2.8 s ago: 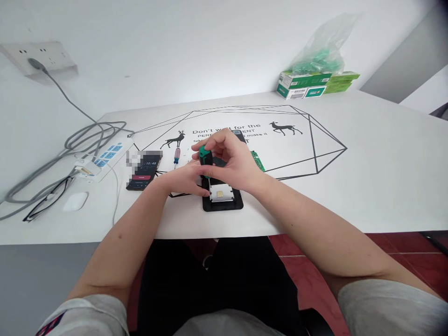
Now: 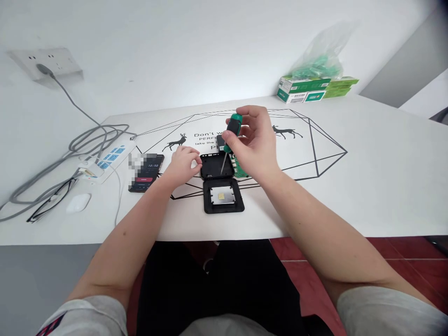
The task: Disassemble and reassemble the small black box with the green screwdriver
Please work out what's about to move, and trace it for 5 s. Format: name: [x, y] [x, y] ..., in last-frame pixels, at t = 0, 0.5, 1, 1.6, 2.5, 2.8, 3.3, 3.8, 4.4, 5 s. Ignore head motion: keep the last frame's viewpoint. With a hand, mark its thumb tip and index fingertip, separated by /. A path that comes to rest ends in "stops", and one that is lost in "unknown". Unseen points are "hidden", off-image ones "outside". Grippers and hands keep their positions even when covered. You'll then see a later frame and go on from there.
green and black screwdriver: [230, 140] [228, 151] [227, 157] [227, 156] [227, 161] [228, 161] [226, 163] [230, 162] [228, 161] [225, 162]
left hand: [199, 165]/[200, 169] [212, 182]/[211, 172] [218, 209]/[210, 192] [216, 208]/[207, 191] [219, 206]/[213, 190] [220, 202]/[213, 189] [221, 198]/[213, 189] [220, 195]/[214, 187] [220, 193]/[214, 187] [226, 189]/[228, 187]
right hand: [223, 136]/[231, 110] [221, 148]/[222, 131] [220, 155]/[219, 141] [220, 153]/[222, 139] [229, 143]/[219, 145] [226, 147]/[229, 145] [227, 148]/[217, 145] [222, 152]/[228, 139] [223, 151]/[225, 139] [228, 147]/[223, 146]

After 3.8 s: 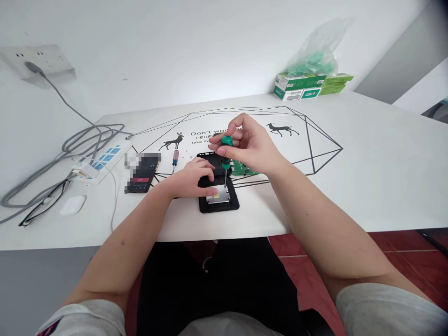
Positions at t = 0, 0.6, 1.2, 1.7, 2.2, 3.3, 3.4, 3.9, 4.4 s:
green and black screwdriver: [226, 161] [224, 160] [221, 160] [230, 146] [224, 165] [226, 173] stops
left hand: [217, 194]/[211, 186] [217, 192]/[211, 186] [224, 188]/[226, 186] [221, 175]/[220, 182] [196, 159]/[197, 156] [219, 201]/[225, 177] [219, 201]/[224, 178] [219, 201]/[222, 180] [219, 200]/[224, 176]
right hand: [218, 151]/[224, 138] [219, 149]/[222, 137] [224, 145]/[219, 145] [223, 140]/[227, 122] [213, 164]/[218, 144] [225, 172]/[218, 160] [228, 167]/[215, 157] [231, 161]/[222, 167] [232, 169]/[217, 158]

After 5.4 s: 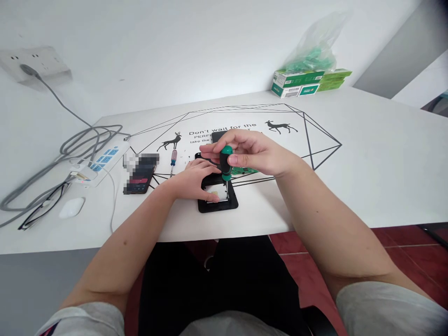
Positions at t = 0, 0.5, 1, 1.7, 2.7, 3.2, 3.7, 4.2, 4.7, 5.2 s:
green and black screwdriver: [226, 168] [223, 167] [223, 169] [222, 169] [219, 166] [223, 152] [238, 134] [272, 152] [268, 149] [268, 149]
left hand: [218, 201]/[223, 174] [218, 200]/[224, 174] [218, 200]/[223, 175] [218, 200]/[222, 175] [218, 200]/[223, 175] [220, 198]/[223, 177] [206, 167]/[207, 172] [186, 163]/[187, 167] stops
right hand: [229, 164]/[217, 155] [225, 167]/[226, 149] [225, 151]/[215, 152] [224, 158]/[212, 150] [223, 154]/[212, 149] [220, 144]/[219, 128] [233, 123]/[235, 110] [266, 148]/[263, 144] [216, 196]/[211, 186] [218, 199]/[205, 190]

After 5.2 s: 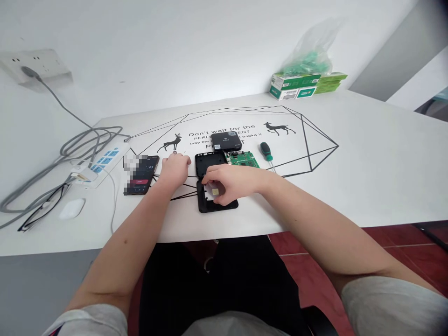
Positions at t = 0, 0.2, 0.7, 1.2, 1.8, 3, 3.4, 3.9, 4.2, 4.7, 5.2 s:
silver metal plate with yellow pad: [214, 190] [229, 180] [246, 185] stops
green circuit board: [243, 161] [243, 161] [243, 161] [243, 161] [243, 161] [240, 164] [240, 164] [240, 162] [239, 154] [218, 160] [211, 169]
left hand: [184, 164]/[189, 165] [183, 164]/[189, 164] [178, 164]/[188, 159] [173, 159]/[179, 159] [189, 161]/[191, 164] [191, 162]/[192, 166] [192, 163]/[193, 168] [191, 163]/[192, 168] [192, 163]/[193, 167] [195, 163]/[194, 166] [196, 164]/[194, 166]
right hand: [218, 200]/[206, 191] [234, 190]/[223, 180] [246, 192]/[238, 176] [239, 163]/[241, 161] [247, 152]/[260, 152] [246, 176]/[246, 175] [250, 175]/[249, 175] [249, 172]/[249, 169] [243, 158]/[245, 157] [222, 166]/[225, 167] [217, 175]/[217, 180]

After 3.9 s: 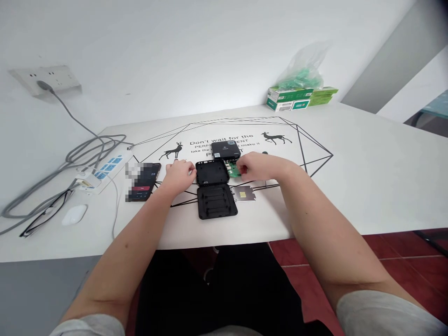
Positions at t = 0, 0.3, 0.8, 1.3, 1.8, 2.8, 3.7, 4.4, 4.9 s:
green circuit board: [239, 170] [237, 163] [217, 168] [211, 176] stops
left hand: [192, 170]/[193, 175] [193, 170]/[194, 175] [196, 170]/[195, 173] [197, 172]/[195, 173] [194, 170]/[198, 169] [207, 180]/[203, 172] [204, 179]/[204, 169] [208, 183]/[206, 172] [213, 194]/[210, 171]
right hand: [248, 179]/[248, 176] [242, 166]/[244, 165] [222, 173]/[224, 175] [217, 182]/[217, 187] [213, 180]/[212, 184] [212, 178]/[222, 175] [219, 177]/[220, 176] [240, 206]/[244, 192] [240, 203]/[245, 192]

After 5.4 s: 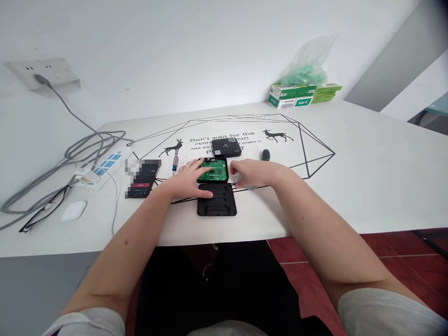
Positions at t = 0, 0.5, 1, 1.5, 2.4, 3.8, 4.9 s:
silver metal plate with yellow pad: [242, 179] [243, 174] [237, 170] [218, 199] stops
left hand: [212, 196]/[211, 168] [211, 195]/[209, 166] [207, 201]/[208, 168] [203, 198]/[209, 174] [204, 192]/[207, 178] [204, 188]/[202, 183] [204, 188]/[203, 184]
right hand: [239, 188]/[234, 177] [246, 187]/[243, 169] [233, 169]/[228, 161] [216, 192]/[213, 194] [213, 210]/[218, 198] [217, 209]/[222, 200] [220, 209]/[218, 201]

